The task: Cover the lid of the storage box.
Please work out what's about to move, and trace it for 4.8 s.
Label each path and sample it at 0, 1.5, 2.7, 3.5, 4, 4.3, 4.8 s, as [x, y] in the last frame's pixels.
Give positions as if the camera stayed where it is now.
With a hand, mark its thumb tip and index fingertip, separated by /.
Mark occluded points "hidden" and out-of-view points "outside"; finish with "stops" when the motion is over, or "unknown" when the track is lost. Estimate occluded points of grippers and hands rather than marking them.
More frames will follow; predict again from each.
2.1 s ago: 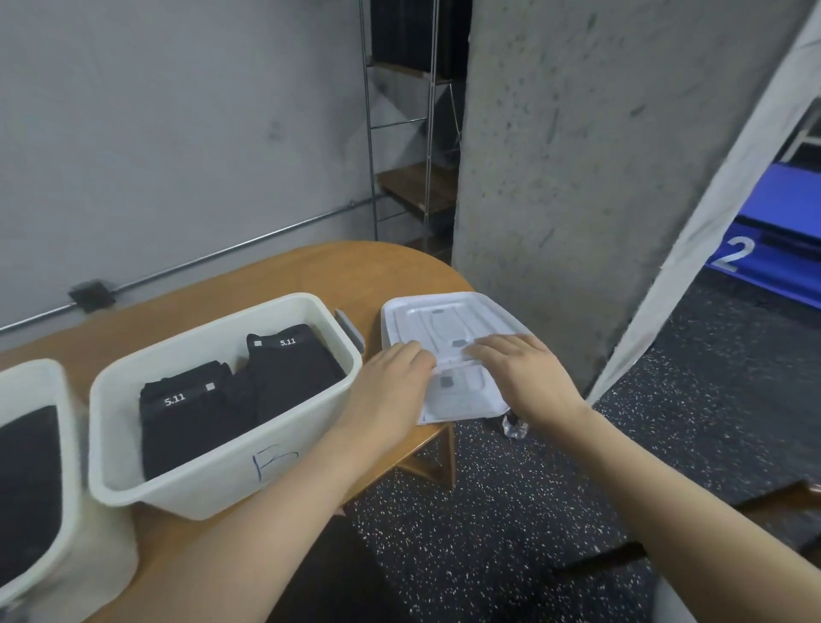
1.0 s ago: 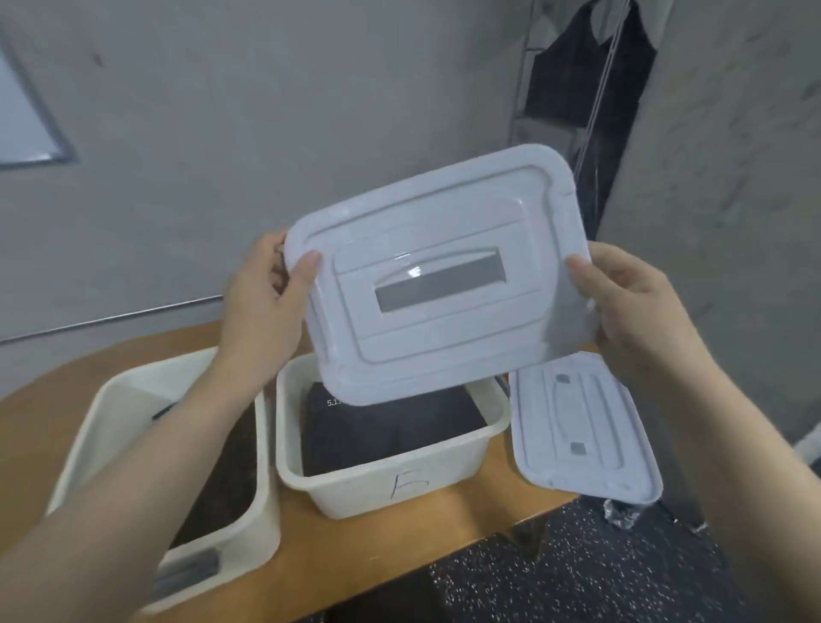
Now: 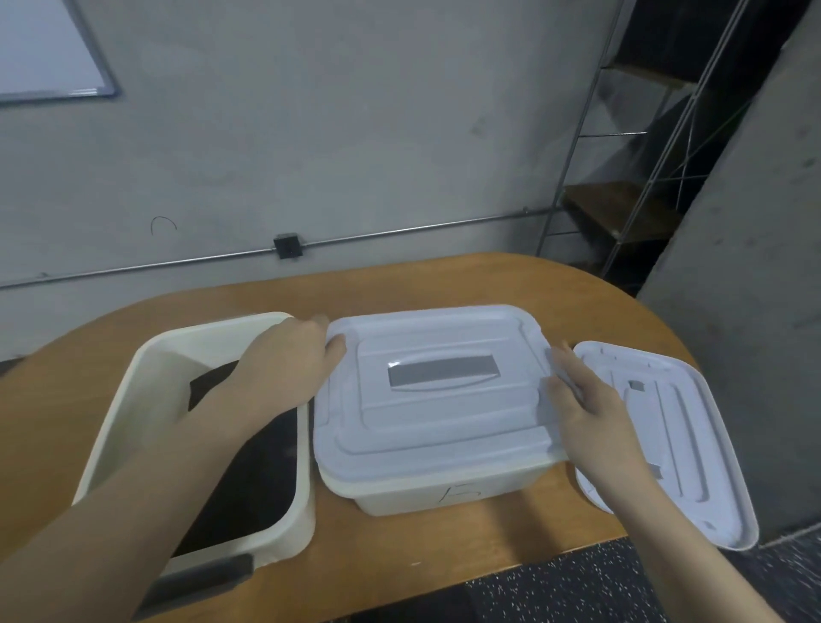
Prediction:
white storage box marked Б: [443, 486] [427, 489] [440, 490] [445, 487] [446, 484] [447, 482] [449, 457]
left hand: [338, 330]/[316, 348] [331, 333]/[315, 361] [333, 368]/[295, 396] [330, 389]/[297, 408] [345, 388]/[296, 419] [350, 378]/[299, 415] [348, 358]/[314, 389]
right hand: [554, 376]/[544, 342] [561, 389]/[558, 358] [549, 347]/[564, 383] [534, 352]/[545, 343] [538, 350]/[543, 349] [539, 351]/[542, 350] [538, 337]/[552, 351]

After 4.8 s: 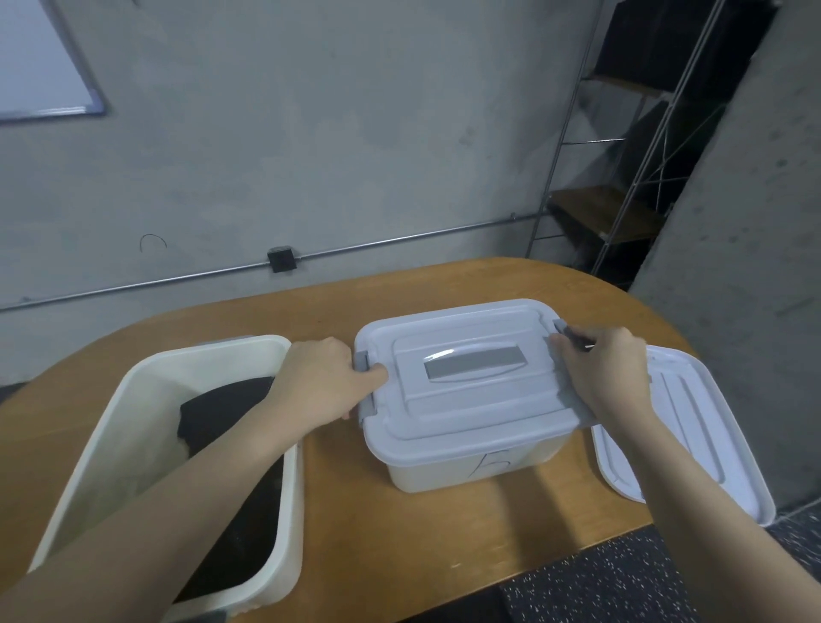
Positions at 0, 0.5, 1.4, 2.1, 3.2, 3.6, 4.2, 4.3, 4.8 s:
white plastic lid with grey handle: [472, 374] [481, 359] [422, 381] stops
white plastic lid with grey handle: [686, 426] [686, 426] [712, 465] outside [135, 482] [135, 488] [88, 503] [76, 498] [80, 474]
white storage box marked Б: [477, 457] [478, 435] stops
white storage box marked A: [180, 475] [180, 475] [180, 475] [180, 475] [180, 475] outside [108, 621] [103, 601] [78, 596]
left hand: [379, 364]/[348, 396] [400, 361]/[354, 389] [625, 538]/[640, 512] [662, 366]/[696, 347] [47, 507]/[15, 571] [54, 513]/[4, 584] [18, 485]/[18, 514] [20, 460]/outside [54, 404]/[5, 445]
right hand: [560, 333]/[573, 347] [631, 364]/[631, 370] [720, 561]/[716, 554] outside [255, 325]/[271, 337] [254, 336]/[265, 338] [264, 369]/[281, 370] [261, 386]/[280, 385] [238, 440]/[313, 396]

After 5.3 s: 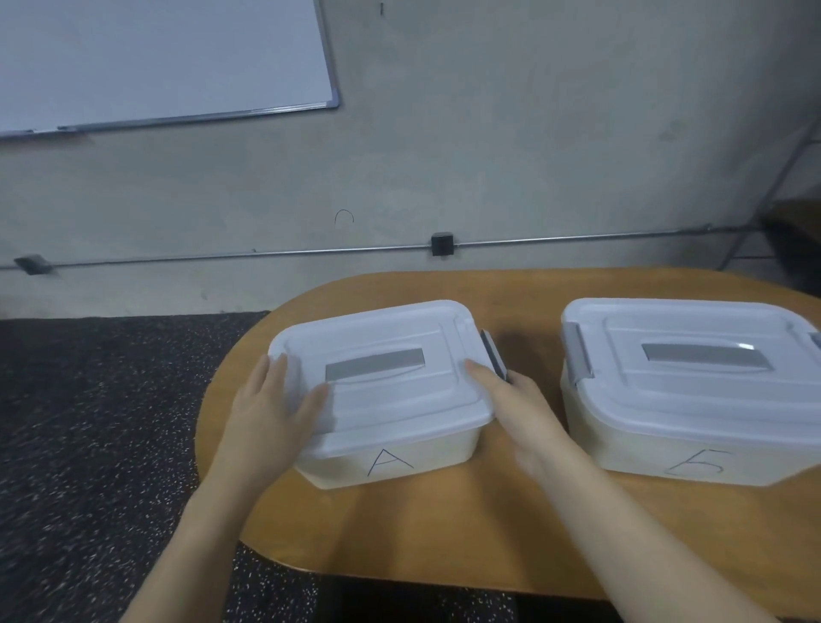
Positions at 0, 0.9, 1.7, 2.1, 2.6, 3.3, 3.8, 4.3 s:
white plastic lid with grey handle: [703, 365] [703, 365] [703, 365] [703, 365] [703, 365] [703, 365] [673, 363] [635, 335]
white plastic lid with grey handle: [378, 371] [380, 371] [376, 372] [374, 369] [619, 192] [811, 261] [690, 210] [670, 194]
white storage box marked Б: [695, 455] [695, 455] [695, 455] [695, 455] [695, 455] [695, 455] [645, 395] [627, 373]
white storage box marked A: [389, 456] [392, 456] [386, 454] [384, 451] [627, 327] [783, 379] [669, 304] [647, 281]
left hand: [324, 385]/[288, 365] [328, 382]/[267, 361] [280, 391]/[276, 414] [273, 396]/[283, 375] [442, 249]/[471, 223] [637, 313]/[671, 295] [562, 273]/[576, 274] [541, 284]/[519, 281]
right hand: [465, 363]/[466, 368] [475, 362]/[470, 349] [469, 363]/[464, 349] [454, 355]/[452, 353] outside/[799, 167] outside [794, 305]/[775, 281] [739, 373]/[767, 306]

